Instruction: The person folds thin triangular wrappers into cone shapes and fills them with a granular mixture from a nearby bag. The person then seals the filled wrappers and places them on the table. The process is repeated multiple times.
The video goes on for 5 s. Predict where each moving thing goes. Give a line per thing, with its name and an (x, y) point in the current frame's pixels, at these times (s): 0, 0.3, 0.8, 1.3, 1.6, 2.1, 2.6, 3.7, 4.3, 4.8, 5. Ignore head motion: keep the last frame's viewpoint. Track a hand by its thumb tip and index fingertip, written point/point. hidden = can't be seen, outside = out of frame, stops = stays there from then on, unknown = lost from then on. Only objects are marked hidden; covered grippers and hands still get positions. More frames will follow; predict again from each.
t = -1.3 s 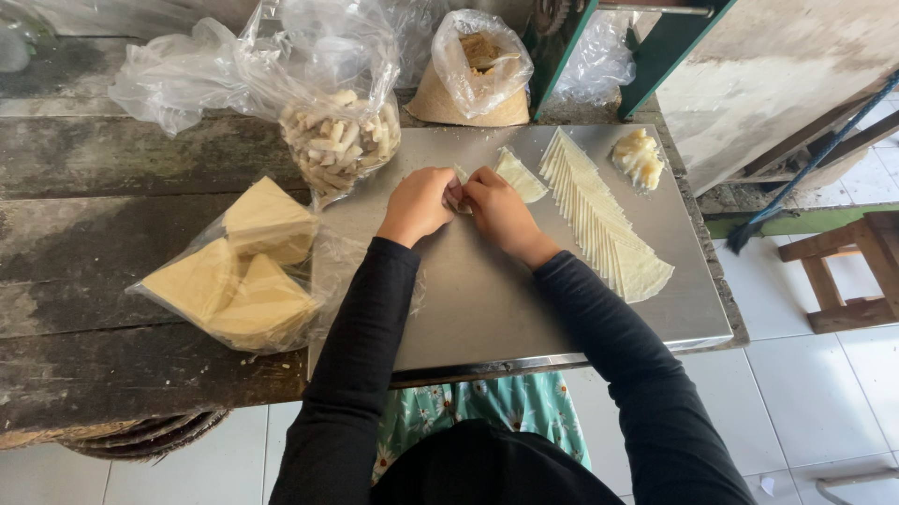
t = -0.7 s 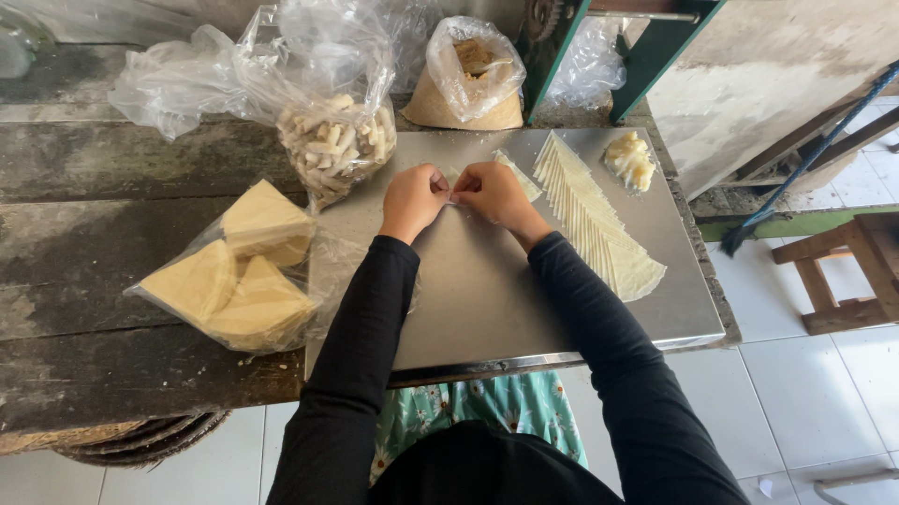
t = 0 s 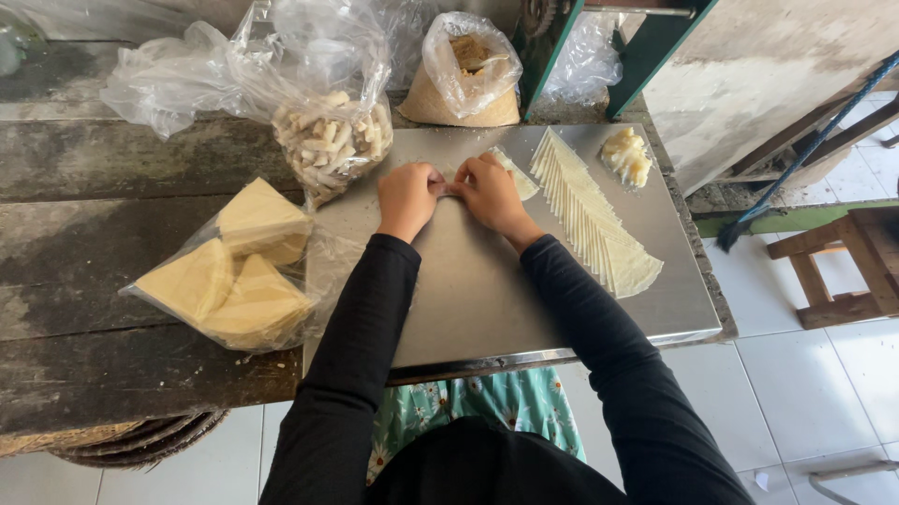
thin triangular wrapper: (449, 185) (451, 184) (450, 184) (448, 187) (448, 190) (449, 173) (294, 33) (278, 120) stops
thin triangular wrapper: (517, 177) (517, 177) (517, 177) (517, 177) (517, 177) (517, 177) (503, 186) (500, 183) (514, 176) (482, 181) (469, 187)
thin triangular wrapper: hidden hidden hidden hidden hidden hidden hidden hidden (550, 137) (522, 171) (515, 193)
left hand: (448, 185)/(440, 184) (447, 184)/(439, 182) (447, 185)/(439, 185) (445, 190)/(439, 187) (444, 192)/(437, 190) (447, 178)/(438, 173) (299, 37)/(255, 10) (475, 181)/(470, 177) (489, 157)/(484, 151) (455, 163)/(459, 157) (434, 176)/(438, 169)
right hand: (449, 187)/(462, 182) (455, 187)/(463, 183) (458, 188)/(460, 183) (453, 187)/(458, 181) (457, 186)/(459, 182) (470, 184)/(454, 155) (489, 184)/(493, 165) (501, 178)/(502, 175) (560, 123)/(561, 127) (517, 171)/(520, 166) (503, 180)/(514, 179)

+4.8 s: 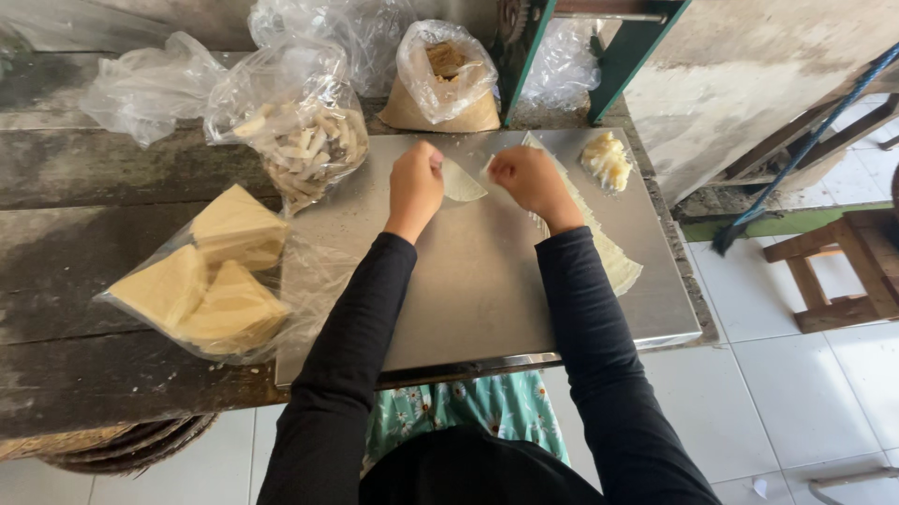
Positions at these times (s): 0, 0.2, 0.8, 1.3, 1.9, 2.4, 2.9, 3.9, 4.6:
thin triangular wrapper: (459, 182) (447, 189) (446, 193) (446, 193) (446, 193) (449, 196) (446, 196) (448, 197) (437, 192)
thin triangular wrapper: (493, 171) (486, 193) (482, 174) stops
small spoon: hidden hidden (456, 44) (458, 59) (479, 134) (458, 189) (462, 202) (456, 70) (456, 70)
left hand: (432, 165)/(437, 158) (412, 178)/(415, 171) (424, 189)/(412, 176) (417, 199)/(411, 183) (417, 198)/(413, 184) (418, 200)/(413, 184) (417, 198)/(413, 182) (430, 194)/(425, 184) (436, 195)/(429, 188)
right hand: (494, 171)/(497, 166) (479, 181)/(491, 179) (467, 41)/(471, 37) (489, 34)/(479, 39) (526, 117)/(515, 120) (486, 187)/(479, 183) (484, 220)/(476, 211) (473, 204)/(484, 198) (442, 203)/(440, 190)

